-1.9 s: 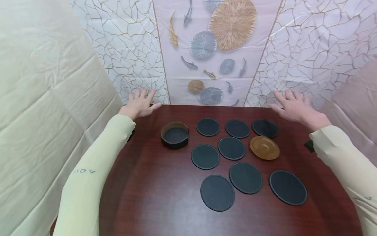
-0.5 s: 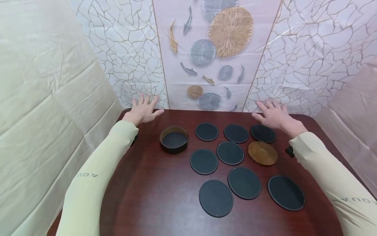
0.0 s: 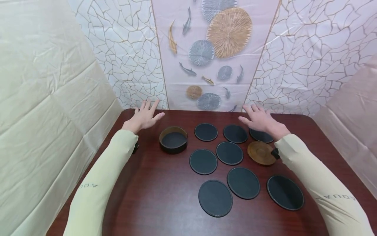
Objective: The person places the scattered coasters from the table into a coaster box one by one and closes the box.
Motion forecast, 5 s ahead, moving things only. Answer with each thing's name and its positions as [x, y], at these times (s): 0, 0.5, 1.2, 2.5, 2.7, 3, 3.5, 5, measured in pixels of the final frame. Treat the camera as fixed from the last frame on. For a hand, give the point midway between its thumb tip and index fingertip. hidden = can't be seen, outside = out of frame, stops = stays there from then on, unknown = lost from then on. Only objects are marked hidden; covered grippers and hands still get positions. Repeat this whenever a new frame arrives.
round black coaster: [206, 132] [206, 132] [206, 132] [205, 133] [205, 133] [205, 133] [205, 131] [185, 123]
right hand: [244, 111] [230, 116] [214, 122] [209, 128] [210, 128] [211, 128] [209, 125] [195, 120]

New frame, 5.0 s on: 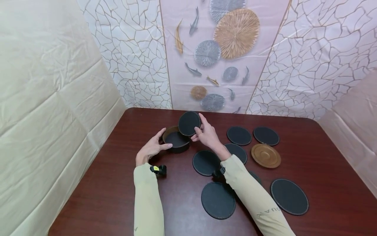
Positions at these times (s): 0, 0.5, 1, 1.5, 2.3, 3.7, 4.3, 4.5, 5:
round black coaster: [190, 124] [184, 131] [180, 135] [177, 137] [177, 140] stops
right hand: [200, 120] [194, 126] [190, 129] [188, 134] [203, 133] [238, 122] [244, 125] [244, 127] [247, 132]

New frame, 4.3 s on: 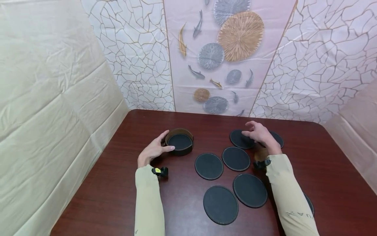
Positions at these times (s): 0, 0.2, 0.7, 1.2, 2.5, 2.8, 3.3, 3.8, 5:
round black coaster: [242, 139] [242, 139] [242, 139] [243, 139] [242, 137] [241, 136] [239, 135] [234, 129] [213, 124]
right hand: [247, 128] [248, 130] [250, 135] [252, 139] [250, 130] [249, 129] [247, 125] [242, 121] [224, 120]

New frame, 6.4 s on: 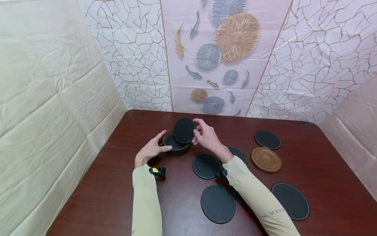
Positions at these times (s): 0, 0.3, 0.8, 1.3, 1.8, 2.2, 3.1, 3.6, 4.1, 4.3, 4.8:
round black coaster: [184, 130] [181, 132] [177, 135] [176, 137] [176, 138] [177, 138] [177, 142] stops
right hand: [196, 126] [192, 127] [188, 130] [187, 132] [188, 132] [189, 134] [201, 132] [212, 132] [228, 132] [233, 132] [247, 131]

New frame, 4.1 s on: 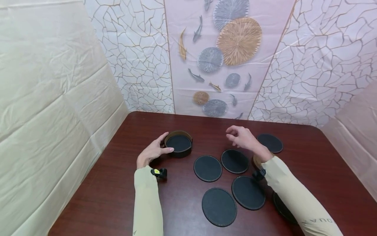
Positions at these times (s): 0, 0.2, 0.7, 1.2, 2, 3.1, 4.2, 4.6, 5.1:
round black coaster: [270, 143] [270, 143] [270, 143] [270, 143] [268, 142] [269, 140] [263, 131] [255, 127] [243, 124]
right hand: [229, 134] [235, 134] [248, 134] [262, 136] [276, 141] [279, 141] [270, 124] [265, 121] [256, 120]

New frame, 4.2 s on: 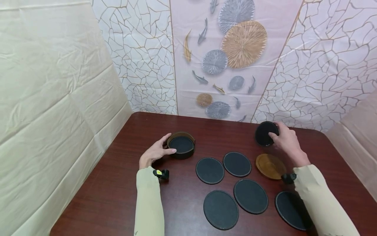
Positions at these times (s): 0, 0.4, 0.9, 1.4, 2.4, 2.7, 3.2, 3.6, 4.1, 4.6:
round black coaster: [267, 134] [260, 130] [248, 127] [236, 126] [215, 128] [208, 129] [197, 130] [192, 132] [185, 138] [181, 141]
right hand: [273, 127] [269, 124] [259, 123] [247, 123] [225, 124] [218, 124] [208, 127] [202, 128] [196, 133] [191, 135]

